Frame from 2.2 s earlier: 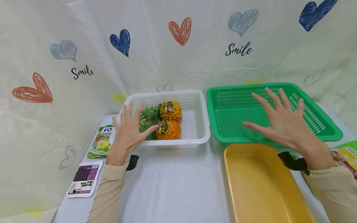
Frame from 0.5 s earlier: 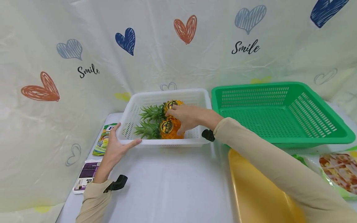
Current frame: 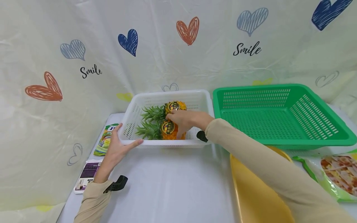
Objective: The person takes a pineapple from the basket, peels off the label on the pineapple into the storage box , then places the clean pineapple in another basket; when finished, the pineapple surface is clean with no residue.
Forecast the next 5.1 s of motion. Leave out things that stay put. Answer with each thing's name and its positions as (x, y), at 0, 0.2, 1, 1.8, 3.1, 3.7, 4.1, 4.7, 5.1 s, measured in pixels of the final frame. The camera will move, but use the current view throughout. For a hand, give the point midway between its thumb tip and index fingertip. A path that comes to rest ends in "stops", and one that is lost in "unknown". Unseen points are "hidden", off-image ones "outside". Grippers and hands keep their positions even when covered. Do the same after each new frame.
orange pineapple with green crown: (167, 131) (167, 131) (167, 131) (174, 124) (190, 177) stops
round black and gold label: (168, 127) (168, 127) (169, 129) (176, 120) (196, 172) stops
left hand: (133, 131) (134, 132) (133, 131) (133, 132) (134, 131) (134, 132) (134, 132) (186, 172) (186, 175)
right hand: (175, 129) (175, 129) (176, 131) (184, 123) (206, 174) (205, 177) stops

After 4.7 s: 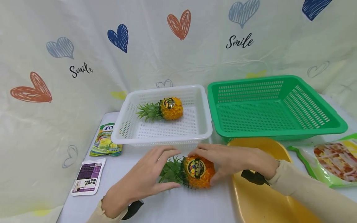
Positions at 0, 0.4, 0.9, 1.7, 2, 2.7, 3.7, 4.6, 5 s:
orange pineapple with green crown: (189, 172) (189, 172) (188, 172) (188, 164) (188, 165) (187, 166) (188, 164) stops
round black and gold label: (196, 168) (195, 169) (194, 170) (194, 161) (194, 162) (192, 164) (214, 161) (249, 168) (248, 174)
right hand: (203, 171) (203, 172) (202, 176) (198, 161) (195, 165) (195, 166) (215, 169) (250, 169) (250, 173)

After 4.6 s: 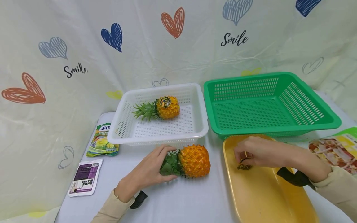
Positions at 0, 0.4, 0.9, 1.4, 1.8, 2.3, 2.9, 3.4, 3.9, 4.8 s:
round black and gold label: (244, 165) (243, 171) stops
right hand: (246, 166) (246, 170) (244, 170) (242, 171) (242, 166) (236, 165) (200, 164) (195, 167) (195, 168) (197, 171)

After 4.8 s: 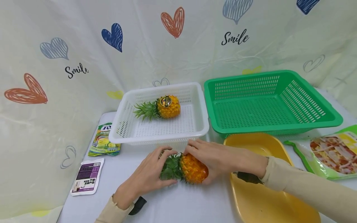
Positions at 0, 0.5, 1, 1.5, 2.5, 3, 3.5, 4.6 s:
orange pineapple with green crown: (186, 167) (208, 161) (258, 111) (264, 99) (271, 106) (270, 112) stops
left hand: (182, 168) (179, 163) (197, 149) (230, 141) (229, 121) stops
right hand: (198, 170) (220, 165) (275, 114) (284, 101) (287, 108) (287, 112) (289, 114) (287, 110)

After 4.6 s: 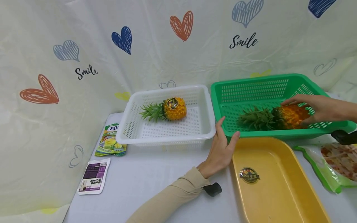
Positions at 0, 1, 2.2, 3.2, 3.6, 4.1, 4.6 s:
right hand: (296, 115) (234, 103) (176, 99) (179, 107) (179, 107) (179, 109) (175, 108)

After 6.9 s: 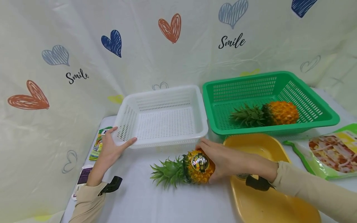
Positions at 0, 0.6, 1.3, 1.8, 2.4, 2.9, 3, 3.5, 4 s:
yellow-orange pineapple with green crown: (190, 168) (190, 168) (191, 166) (190, 162) stops
round black and gold label: (200, 163) (199, 162) (199, 161) (197, 158) (196, 155) (195, 154) (195, 154) (196, 157) (210, 152)
left hand: (127, 133) (169, 160) (186, 169) (184, 164) stops
right hand: (205, 168) (203, 166) (202, 165) (204, 160) (197, 158) (197, 159) (197, 159) (198, 158) (215, 158)

